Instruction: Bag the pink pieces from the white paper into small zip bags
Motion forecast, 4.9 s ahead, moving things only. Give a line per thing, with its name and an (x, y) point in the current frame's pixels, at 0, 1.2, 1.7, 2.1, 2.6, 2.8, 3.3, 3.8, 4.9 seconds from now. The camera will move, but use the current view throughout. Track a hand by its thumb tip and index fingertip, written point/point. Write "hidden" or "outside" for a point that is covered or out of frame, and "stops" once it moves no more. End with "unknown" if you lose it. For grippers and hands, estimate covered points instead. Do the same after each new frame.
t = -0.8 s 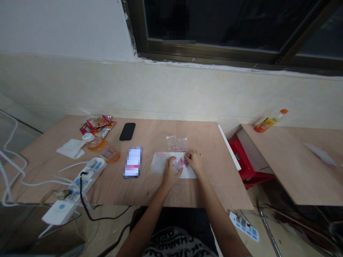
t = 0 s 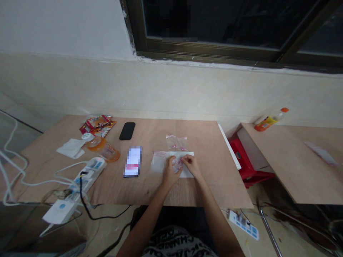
right hand: (182, 159)/(181, 161) (188, 155)/(187, 154) (187, 155)/(187, 155) (183, 156)/(184, 158) (180, 159)/(180, 161) (186, 156)/(185, 158) (191, 155)/(190, 154) (189, 155)/(188, 155) unknown

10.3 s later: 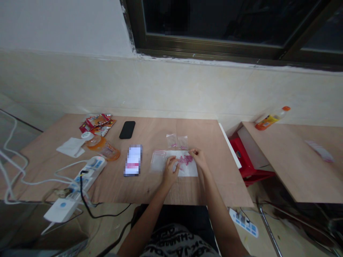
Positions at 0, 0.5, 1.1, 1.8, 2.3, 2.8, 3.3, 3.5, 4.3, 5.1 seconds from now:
left hand: (178, 164)/(180, 161) (179, 164)/(181, 161) (177, 164)/(180, 161) (176, 162)/(178, 161) (174, 162)/(175, 160) stops
right hand: (189, 151)/(189, 154) (184, 161)/(184, 163) (188, 160)/(186, 162) (193, 160)/(193, 161) (192, 159)/(192, 160) (192, 159)/(192, 159) (192, 158)/(192, 159) (191, 159)/(191, 158) (184, 160)/(183, 160) (186, 161)/(186, 161)

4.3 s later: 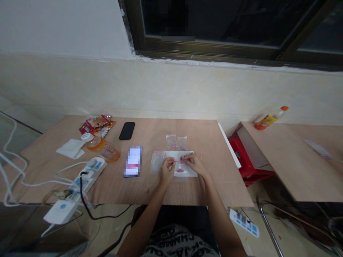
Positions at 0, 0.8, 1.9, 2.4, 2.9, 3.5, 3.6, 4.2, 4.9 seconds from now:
small clear zip bag: (180, 166) (180, 166) (179, 166) (178, 167) (179, 169) (179, 169) (179, 170) (185, 146) (183, 140)
left hand: (175, 162)/(173, 160) (175, 162)/(173, 159) (175, 163)/(171, 158) (175, 164)/(171, 157) stops
right hand: (184, 160)/(183, 160) (186, 162)/(186, 161) (182, 163)/(180, 159) (179, 163)/(177, 159) (181, 163)/(180, 159) (181, 162)/(181, 161) (181, 162)/(181, 160) (187, 146)/(187, 139) (186, 138)/(186, 133)

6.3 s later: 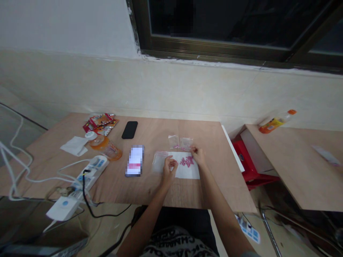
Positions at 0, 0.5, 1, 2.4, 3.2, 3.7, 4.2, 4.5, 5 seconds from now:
small clear zip bag: hidden (161, 159) (160, 158) (177, 160) stops
left hand: (177, 163)/(173, 157) (171, 164)/(169, 159) (167, 157)/(154, 150) (183, 164)/(177, 154) stops
right hand: (190, 149)/(190, 147) (200, 160)/(200, 159) (199, 161)/(198, 160) (195, 157)/(193, 156) (193, 155)/(192, 156) (191, 155)/(190, 155) (193, 157)/(192, 157) (193, 156)/(192, 157) (189, 155)/(187, 157)

